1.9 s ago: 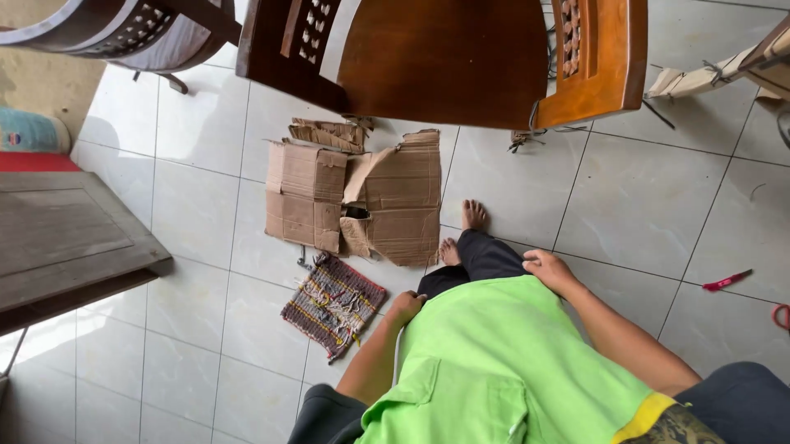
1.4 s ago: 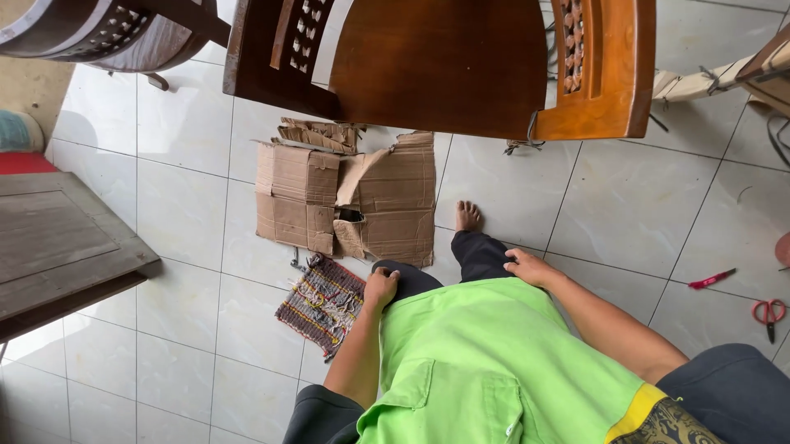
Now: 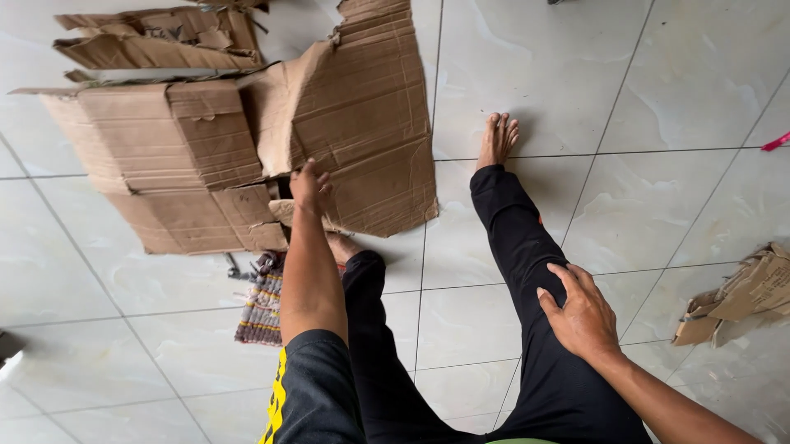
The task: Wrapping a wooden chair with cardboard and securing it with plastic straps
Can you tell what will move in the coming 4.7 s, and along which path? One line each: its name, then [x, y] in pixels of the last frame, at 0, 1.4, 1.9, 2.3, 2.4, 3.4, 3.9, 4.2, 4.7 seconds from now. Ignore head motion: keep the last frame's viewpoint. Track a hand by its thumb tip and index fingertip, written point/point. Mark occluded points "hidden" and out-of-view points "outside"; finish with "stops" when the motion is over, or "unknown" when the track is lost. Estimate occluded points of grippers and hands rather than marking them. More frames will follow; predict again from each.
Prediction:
notched brown cardboard sheet: [352, 123] outside outside outside outside outside outside outside outside
left hand: [314, 157]/[299, 170] outside unknown
right hand: [543, 293]/[552, 266] outside outside outside outside outside outside outside outside

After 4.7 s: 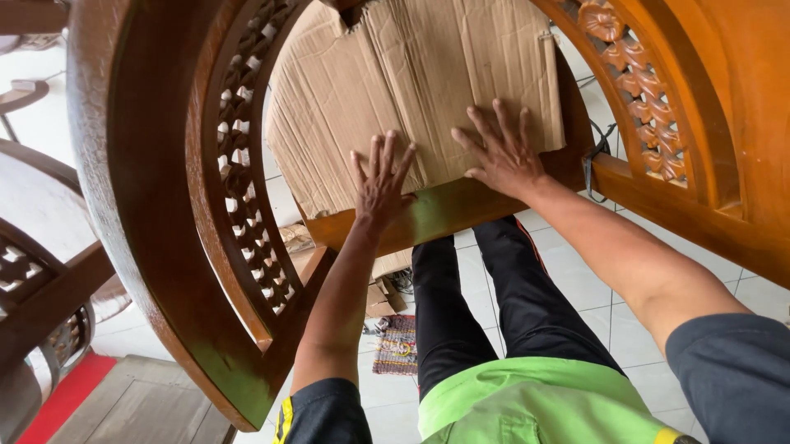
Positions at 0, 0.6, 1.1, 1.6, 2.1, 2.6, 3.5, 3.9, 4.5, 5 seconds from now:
notched brown cardboard sheet: [417, 99] [411, 103] [421, 163] stops
creased brown cardboard sheet with flaps: [378, 300] [378, 300] [378, 300] [378, 300] [378, 300] [337, 301] [363, 389] outside outside [528, 354]
left hand: [410, 199]/[415, 142] [432, 229]/[416, 205] [467, 339]/[452, 319] [485, 360]/[465, 349] [452, 334]/[444, 329] [370, 276]/[368, 264] [376, 356]/[381, 350] outside outside [362, 303]/[344, 293]
right hand: [471, 172]/[458, 130] [471, 165]/[451, 121] [514, 284]/[501, 266] [541, 338]/[538, 317] [537, 342]/[531, 324] [538, 339]/[533, 320] [535, 356]/[528, 334] [539, 387]/[567, 353] [574, 435]/[541, 382] [584, 272]/[599, 253]

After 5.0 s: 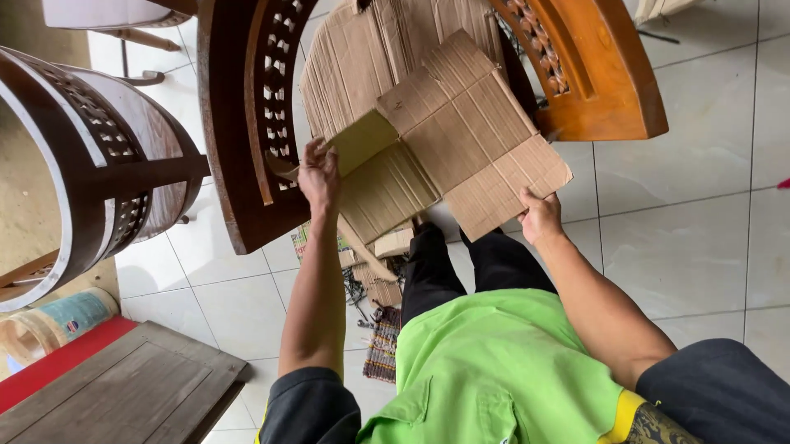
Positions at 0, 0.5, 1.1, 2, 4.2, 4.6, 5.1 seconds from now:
carved wooden armchair with curved back: [413, 80] [413, 80] [413, 80] [413, 80] [413, 80] [413, 80] outside
creased brown cardboard sheet with flaps: [432, 150] [425, 126] [423, 141] [418, 128] [416, 104] [412, 99] [411, 101]
left hand: [336, 148]/[325, 140] [348, 212]/[348, 227] [362, 197]/[336, 205] [364, 171]/[336, 199] [408, 127]/[376, 93] [407, 128]/[373, 92] [390, 120]/[370, 90]
right hand: [521, 187]/[536, 177] [523, 175]/[541, 174] [514, 180]/[523, 187] [500, 145]/[530, 161] unknown

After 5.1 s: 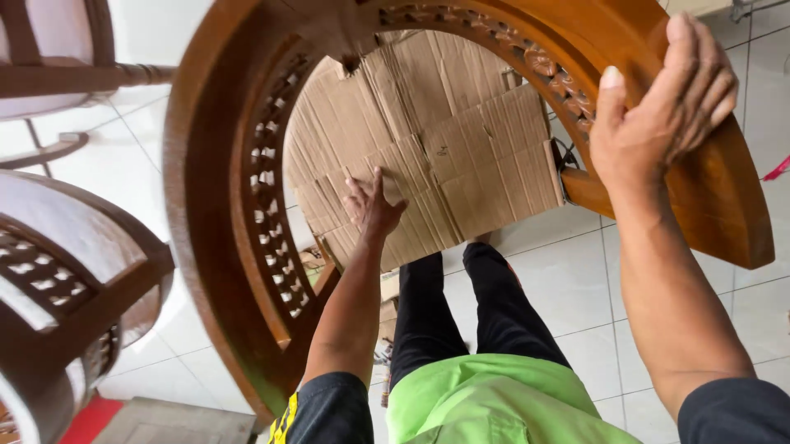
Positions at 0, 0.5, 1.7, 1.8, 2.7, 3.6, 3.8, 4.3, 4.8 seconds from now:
carved wooden armchair with curved back: [420, 130] [432, 132] [504, 69] [505, 69] [486, 105] [466, 55] [455, 36] [415, 18] [381, 63]
creased brown cardboard sheet with flaps: [432, 185] [405, 184] stops
long black plastic strap: [565, 154] [565, 154] [565, 154] [565, 154] [502, 55] [512, 24] [500, 8] outside outside
left hand: [406, 204]/[376, 169] outside outside outside outside outside outside outside outside
right hand: [620, 69]/[678, 24] [585, 50]/[661, 39] [685, 19]/outside [694, 16]/outside [553, 135]/[570, 148] [524, 7]/[517, 15] outside outside outside

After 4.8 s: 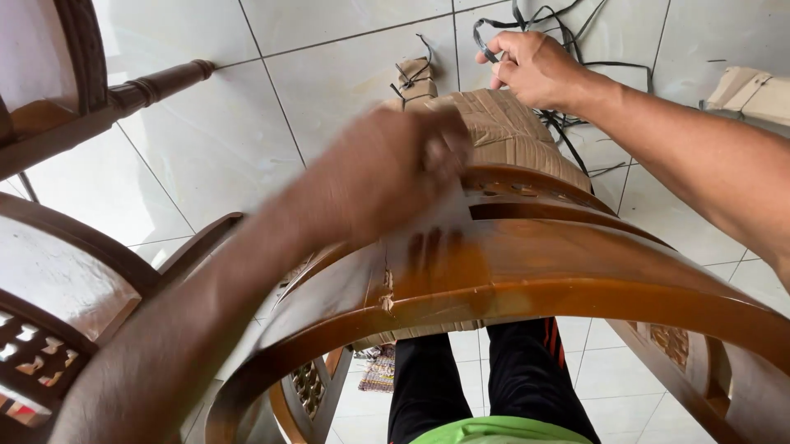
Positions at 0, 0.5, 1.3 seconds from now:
long black plastic strap: [537, 55] [546, 60] [543, 72]
left hand: [462, 154]/[463, 156] [432, 88]/[476, 43] [408, 90]/[402, 99]
right hand: [503, 68]/[481, 69] [485, 89]/[461, 84] [652, 337]/[668, 246]

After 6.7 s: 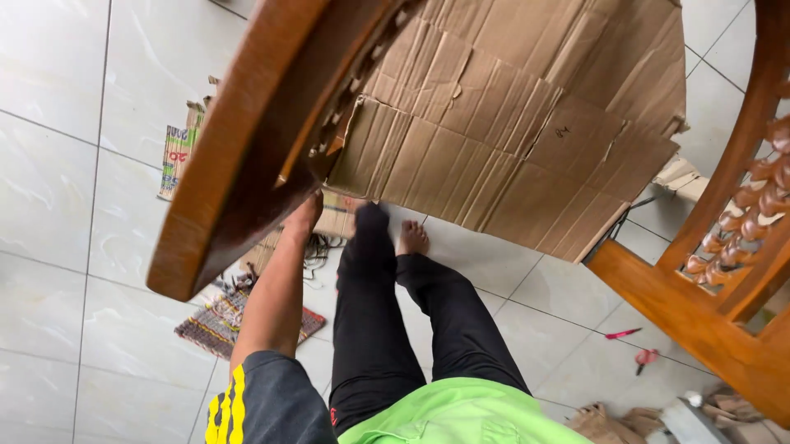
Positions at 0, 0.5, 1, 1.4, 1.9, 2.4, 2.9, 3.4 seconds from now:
creased brown cardboard sheet with flaps: [506, 154] [506, 154] [506, 154] [479, 173] [443, 201] [396, 237] [396, 237] [424, 227]
long black plastic strap: hidden hidden [296, 157] [288, 177] [296, 213] [335, 210] [329, 212] [371, 243]
left hand: [325, 188]/[322, 186] [295, 176]/[295, 181] [281, 179]/[282, 182] [277, 191]/[283, 196] [311, 234]/[319, 234] [376, 246]/[375, 247] [359, 253]/[359, 247] [372, 223]/[372, 203]

